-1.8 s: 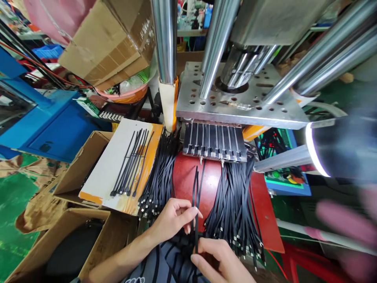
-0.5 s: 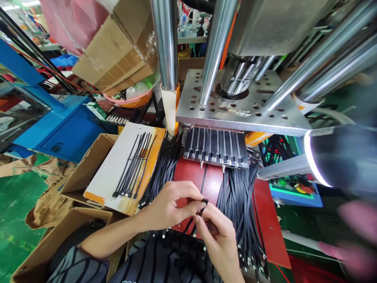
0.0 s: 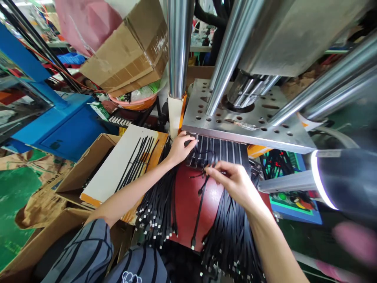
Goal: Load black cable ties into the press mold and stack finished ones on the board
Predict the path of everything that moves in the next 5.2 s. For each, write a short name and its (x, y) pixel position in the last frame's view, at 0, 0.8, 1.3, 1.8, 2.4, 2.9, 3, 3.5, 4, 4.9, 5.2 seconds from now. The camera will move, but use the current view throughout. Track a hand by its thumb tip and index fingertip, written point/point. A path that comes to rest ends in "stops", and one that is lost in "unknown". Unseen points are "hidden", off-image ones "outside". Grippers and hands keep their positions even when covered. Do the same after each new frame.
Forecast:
first pair of black cable ties: (199, 160) (196, 152) (199, 151) (197, 150) (200, 149) (196, 150) stops
second pair of black cable ties: (200, 208) (200, 208) (200, 208) (200, 208) (200, 208) (200, 208) (200, 208) (201, 201) (194, 213) (209, 222) (206, 220)
left hand: (196, 141)/(196, 142) (194, 162)/(196, 160) (193, 163)/(196, 160) (197, 174)/(200, 161) (202, 157)/(202, 142) (193, 141)/(194, 141) (181, 160)/(176, 162) (170, 181)/(166, 188) (194, 221)/(193, 238) (219, 213)/(211, 218) (211, 199)/(207, 204)
right hand: (205, 168)/(215, 180) (199, 137)/(200, 140) (199, 137)/(200, 139) (205, 138)/(204, 139) (209, 144)/(203, 137) (210, 151)/(206, 141) (202, 185)/(205, 181) (204, 224)/(202, 228) (196, 244)/(194, 255) (195, 224)/(203, 242) (200, 232)/(200, 246)

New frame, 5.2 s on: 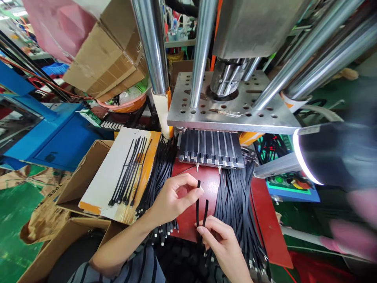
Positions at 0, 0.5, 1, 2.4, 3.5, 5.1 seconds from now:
second pair of black cable ties: (201, 212) (196, 218) (196, 216) (201, 146) stops
left hand: (203, 190)/(200, 196) (204, 207)/(206, 209) (202, 209)/(204, 209) (194, 166)/(200, 157) (203, 141)/(202, 135) (209, 246)/(202, 256)
right hand: (198, 224)/(199, 238) (198, 221)/(190, 216) (194, 224)/(192, 219) (200, 135)/(203, 141) (209, 132)/(205, 127) (198, 263)/(198, 251)

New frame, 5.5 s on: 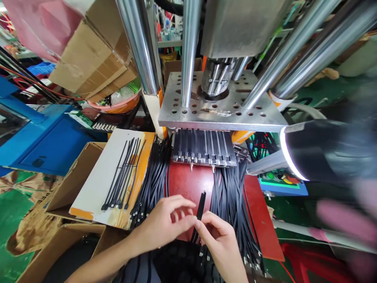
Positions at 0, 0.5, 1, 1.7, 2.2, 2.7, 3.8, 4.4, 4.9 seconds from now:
third pair of black cable ties: (200, 214) (198, 217) (191, 201) (209, 145) (211, 148) (212, 146) (207, 145) stops
left hand: (197, 221)/(200, 214) (205, 210)/(203, 212) (206, 168)/(198, 173) (205, 134)/(201, 138) (205, 167)/(210, 156) (215, 175)/(214, 155) (160, 184)/(156, 188) (161, 180)/(158, 189) (196, 237)/(192, 248)
right hand: (193, 219)/(195, 232) (194, 226)/(191, 230) (186, 228)/(191, 242) (215, 156)/(223, 168) (208, 137)/(214, 146) (219, 143)/(214, 144) (225, 204)/(234, 204) unknown

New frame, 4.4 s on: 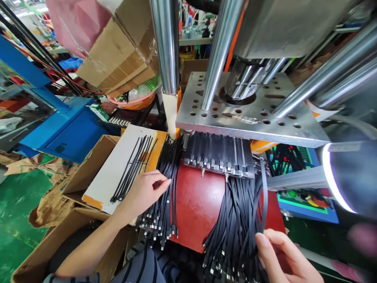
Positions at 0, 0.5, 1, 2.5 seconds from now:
fourth pair of black cable ties: hidden (214, 224) (225, 226) (248, 159)
left hand: (171, 182)/(167, 191) (203, 249)/(198, 260) (196, 268)/(197, 266) (232, 152)/(234, 144)

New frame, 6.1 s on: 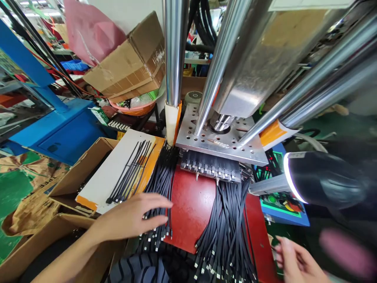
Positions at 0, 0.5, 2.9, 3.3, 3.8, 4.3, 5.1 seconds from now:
left hand: (162, 216)/(172, 205) (196, 177)/(198, 162) (196, 167)/(198, 164) (194, 170)/(199, 164) (193, 175)/(202, 165) (207, 245)/(218, 232) (207, 244)/(216, 234)
right hand: (274, 234)/(271, 235) (258, 220)/(254, 219) (317, 282)/(311, 280) outside (273, 242)/(265, 239) (263, 243)/(258, 249) (236, 236)/(234, 234)

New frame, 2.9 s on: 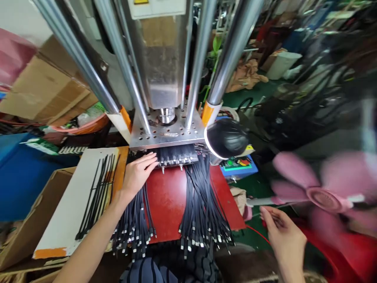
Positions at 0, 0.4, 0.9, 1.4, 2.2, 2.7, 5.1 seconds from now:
left hand: (158, 163)/(160, 159) (157, 166)/(161, 159) (158, 171)/(163, 159) (188, 225)/(193, 210) (188, 225)/(192, 212) (190, 226)/(193, 210) (148, 262)/(166, 251)
right hand: (264, 210)/(264, 210) (272, 218)/(271, 215) (234, 196)/(230, 197) (227, 201)/(227, 208) (205, 205)/(206, 205) (216, 187)/(229, 199) (174, 148)/(175, 144)

